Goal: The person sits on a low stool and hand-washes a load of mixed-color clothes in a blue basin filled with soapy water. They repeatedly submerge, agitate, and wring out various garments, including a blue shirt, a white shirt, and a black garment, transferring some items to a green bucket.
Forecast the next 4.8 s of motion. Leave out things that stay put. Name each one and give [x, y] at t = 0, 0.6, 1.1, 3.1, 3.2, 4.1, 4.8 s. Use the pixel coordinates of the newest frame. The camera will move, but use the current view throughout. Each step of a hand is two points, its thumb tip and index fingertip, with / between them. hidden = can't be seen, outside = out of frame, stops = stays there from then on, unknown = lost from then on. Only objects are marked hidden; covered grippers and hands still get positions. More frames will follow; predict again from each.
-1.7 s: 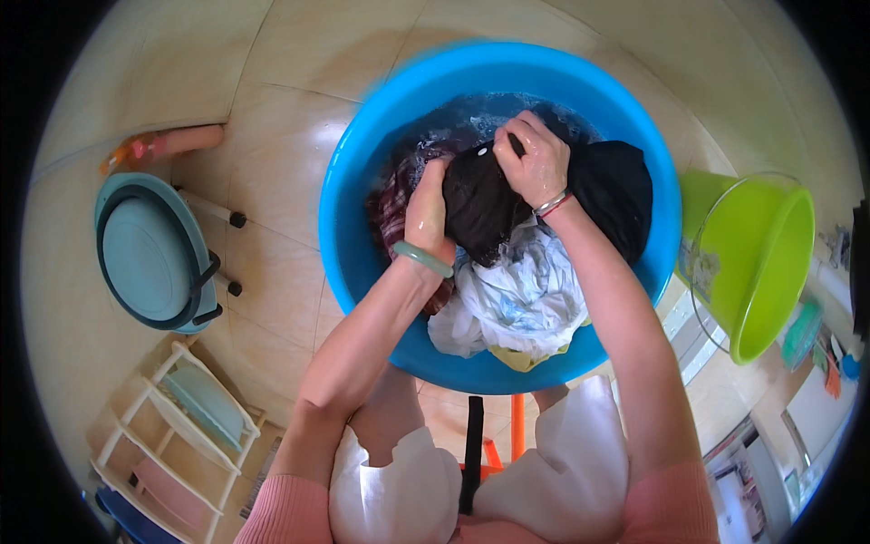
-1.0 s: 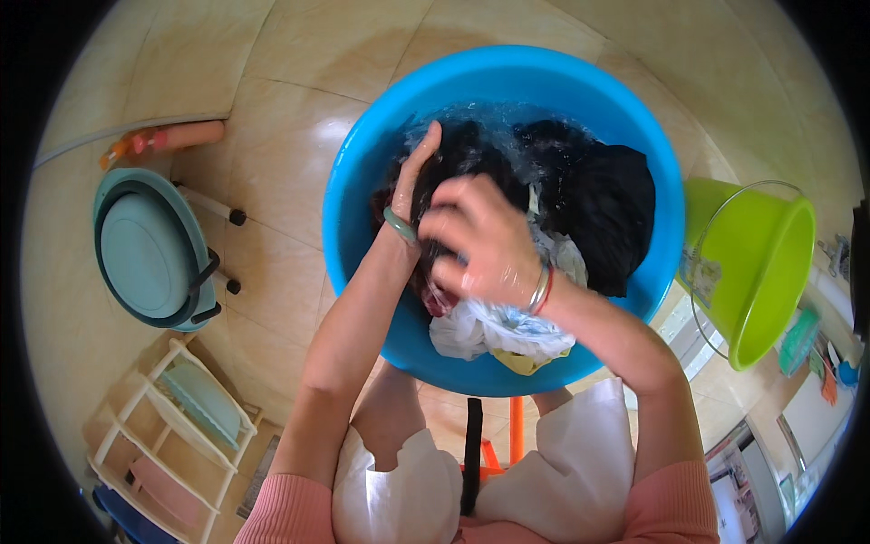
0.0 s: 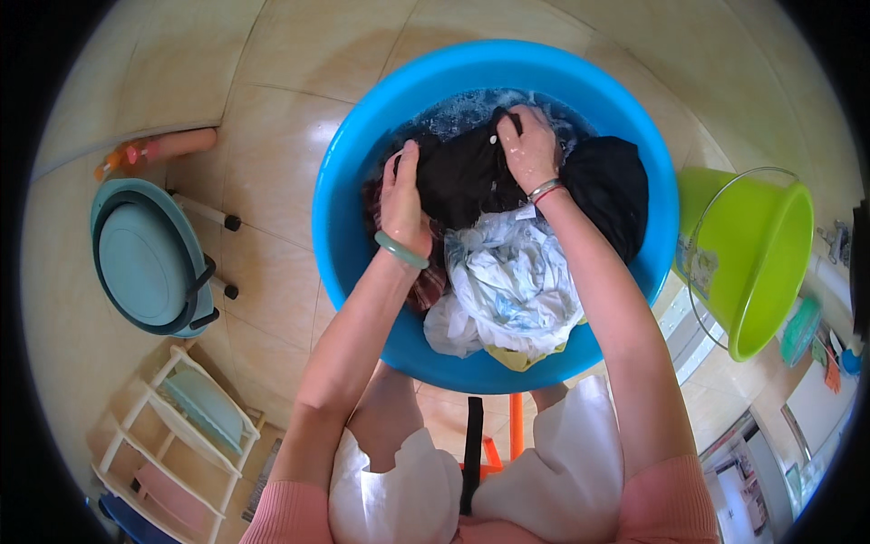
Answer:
dark brown garment with white button and tag: [466, 174] [443, 168] [465, 193] [547, 241] [549, 236] [542, 221] [558, 317]
left hand: [418, 147]/[422, 144] [410, 135]/[446, 135] [439, 156]/[464, 137] [506, 213]/[519, 181] [503, 207]/[515, 173] [520, 201]/[494, 192] [576, 415]/[576, 405]
right hand: [501, 121]/[508, 114] [426, 221]/[420, 201] [384, 269]/[384, 250] [619, 184]/[587, 155] [619, 186]/[597, 161] [640, 215]/[595, 173] [527, 290]/[517, 288]

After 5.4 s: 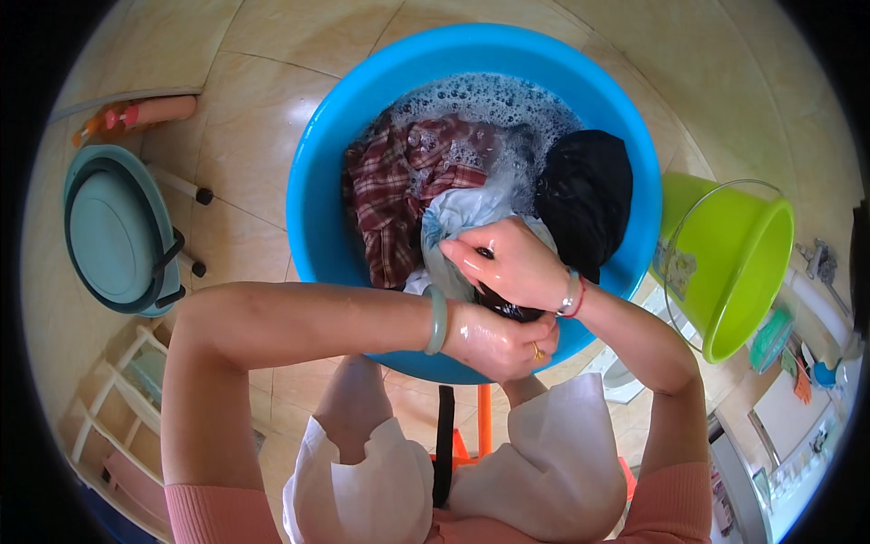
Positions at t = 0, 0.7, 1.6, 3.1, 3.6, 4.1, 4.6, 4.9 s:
dark brown garment with white button and tag: [507, 299] [502, 224] [744, 299] hidden hidden hidden hidden hidden
black garment with white label: [585, 194] [585, 194] [585, 194] [647, 243] [580, 239] [573, 208] [617, 203] [653, 254]
left hand: [514, 344]/[522, 333] [482, 197]/[479, 157] [615, 230]/[621, 221] [443, 283]/[448, 245] [494, 185]/[497, 131] [587, 164]/[587, 155] [393, 94]/[422, 39] [435, 117]/[458, 102]
right hand: [447, 248]/[467, 271] [559, 264]/[546, 201] [754, 342]/[763, 331] [717, 295]/[708, 257] [619, 246]/[610, 212] [589, 245]/[631, 185] [777, 251]/[764, 217] [806, 329]/[811, 280]

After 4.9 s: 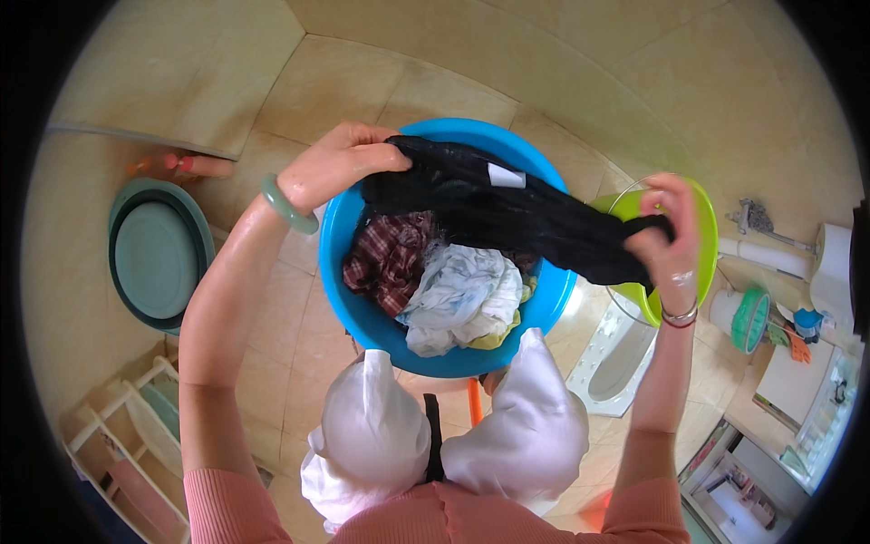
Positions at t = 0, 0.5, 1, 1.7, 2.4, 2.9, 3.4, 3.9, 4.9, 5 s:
black garment with white label: [514, 211] [489, 243] [452, 231] [478, 214] [449, 226] [473, 215] [463, 231] [446, 222] [445, 207] [438, 191]
left hand: [404, 166]/[414, 163] [433, 258]/[447, 231] [429, 211]/[409, 186] [438, 185]/[459, 191] [410, 191]/[407, 182] [416, 173]/[438, 188] [419, 198]/[435, 200] [407, 181]/[409, 175] [392, 173]/[396, 172] [402, 186]/[381, 166]
right hand: [638, 215]/[642, 192] [582, 210]/[566, 208] [445, 208]/[457, 186] [392, 235]/[415, 239] [450, 189]/[459, 179] [379, 252]/[395, 244] [437, 172]/[444, 183] [433, 186]/[434, 177] [470, 174]/[479, 173] [481, 178]/[490, 168]

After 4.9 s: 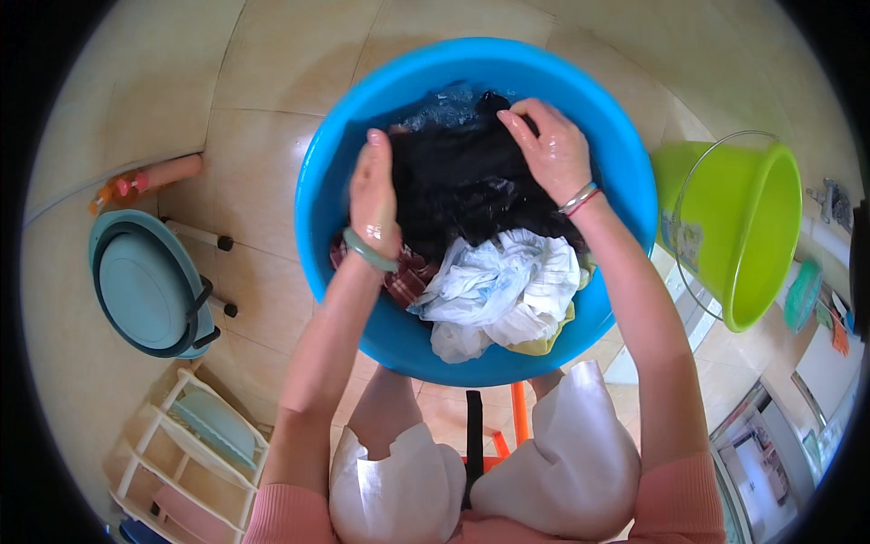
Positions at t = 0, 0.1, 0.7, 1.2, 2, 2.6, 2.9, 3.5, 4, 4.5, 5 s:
black garment with white label: [469, 177] [457, 155] [458, 155] [473, 173] [495, 216] [506, 203] [494, 209] [512, 193] [433, 189] [477, 171] [424, 162]
left hand: [383, 134]/[393, 128] [401, 150]/[369, 123] [429, 204]/[426, 202] [395, 184]/[387, 184] [453, 160]/[472, 162] [437, 176]/[454, 173] [437, 173]/[449, 182] [425, 182]/[440, 178] [330, 172]/[350, 167] [466, 163]/[448, 149] [245, 174]/[288, 115]
right hand: [503, 121]/[516, 119] [520, 128]/[532, 112] [519, 169]/[519, 156] [547, 166]/[566, 130] [463, 135]/[471, 146] [436, 157]/[451, 173] [447, 144]/[460, 156] [422, 179]/[436, 187] [518, 126]/[537, 116] [506, 143]/[498, 118] [556, 195]/[579, 167]

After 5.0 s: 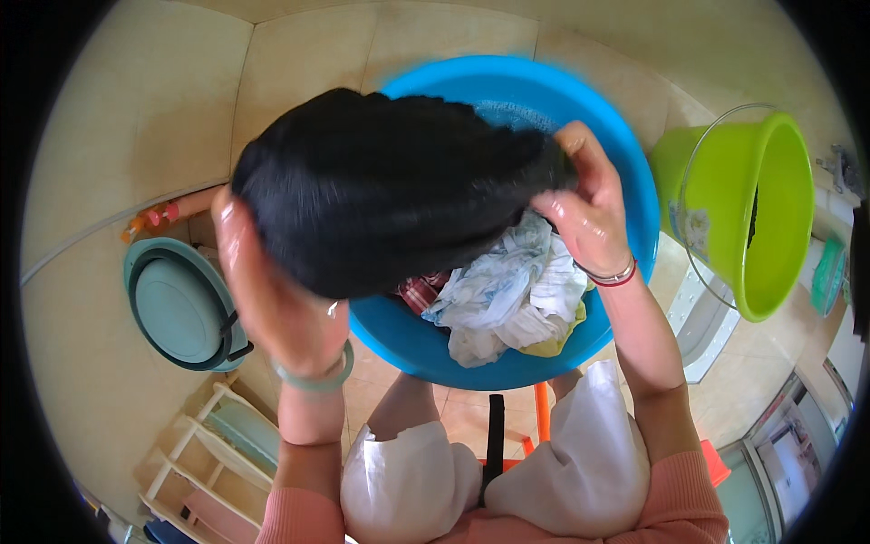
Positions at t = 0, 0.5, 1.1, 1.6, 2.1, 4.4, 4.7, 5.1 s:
black garment with white label: [387, 190] [480, 207] [470, 223] [433, 210] [410, 214] [409, 223] [411, 228] [470, 259]
left hand: [241, 220]/[269, 168] [425, 162]/[449, 165] [436, 193]/[453, 198] [373, 221]/[360, 179] [360, 295]/[382, 279] [330, 273]/[347, 249] [355, 332]/[352, 306] [426, 336]/[438, 273]
right hand: [529, 201]/[552, 170] [400, 273]/[414, 262] [463, 167]/[472, 173] [480, 214]/[462, 222] [503, 206]/[502, 192] [485, 239]/[485, 227] [482, 292]/[486, 249] [541, 305]/[566, 281]

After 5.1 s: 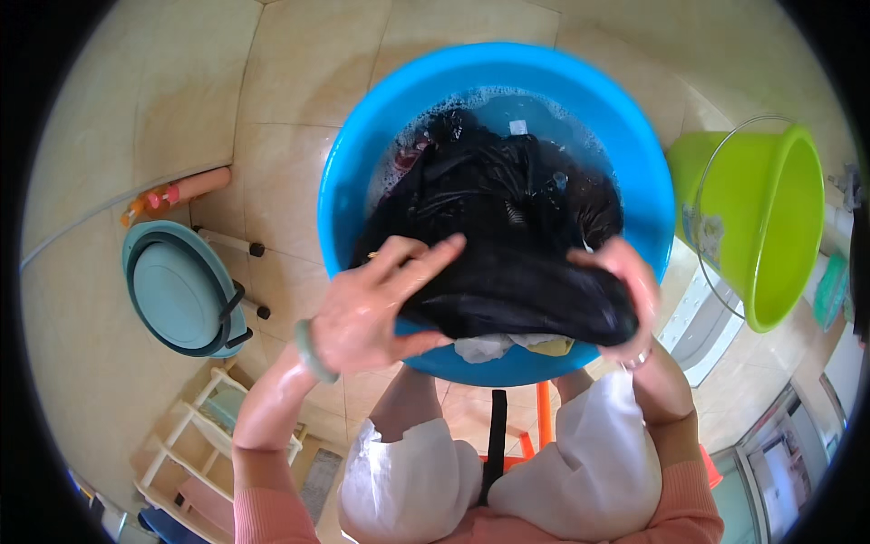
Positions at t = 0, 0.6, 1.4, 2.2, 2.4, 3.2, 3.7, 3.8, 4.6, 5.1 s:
black garment with white label: [489, 252] [441, 327] [487, 177] [505, 199] [510, 217] [478, 216] [509, 221] [502, 209] [485, 211] [507, 215]
left hand: [438, 329]/[455, 265] [347, 387]/[341, 348] [469, 164]/[454, 125] [434, 156]/[462, 161] [458, 166]/[474, 180] [455, 144]/[480, 143] [472, 163]/[490, 168] [462, 158]/[484, 162] [438, 136]/[473, 150] [456, 158]/[476, 158]
right hand: [560, 303]/[586, 279] [546, 307]/[549, 274] [503, 151]/[517, 131] [401, 236]/[425, 239] [480, 136]/[494, 149] [412, 278]/[415, 264] [486, 145]/[496, 155] [495, 132]/[502, 147] [399, 282]/[415, 270] [497, 134]/[514, 144]

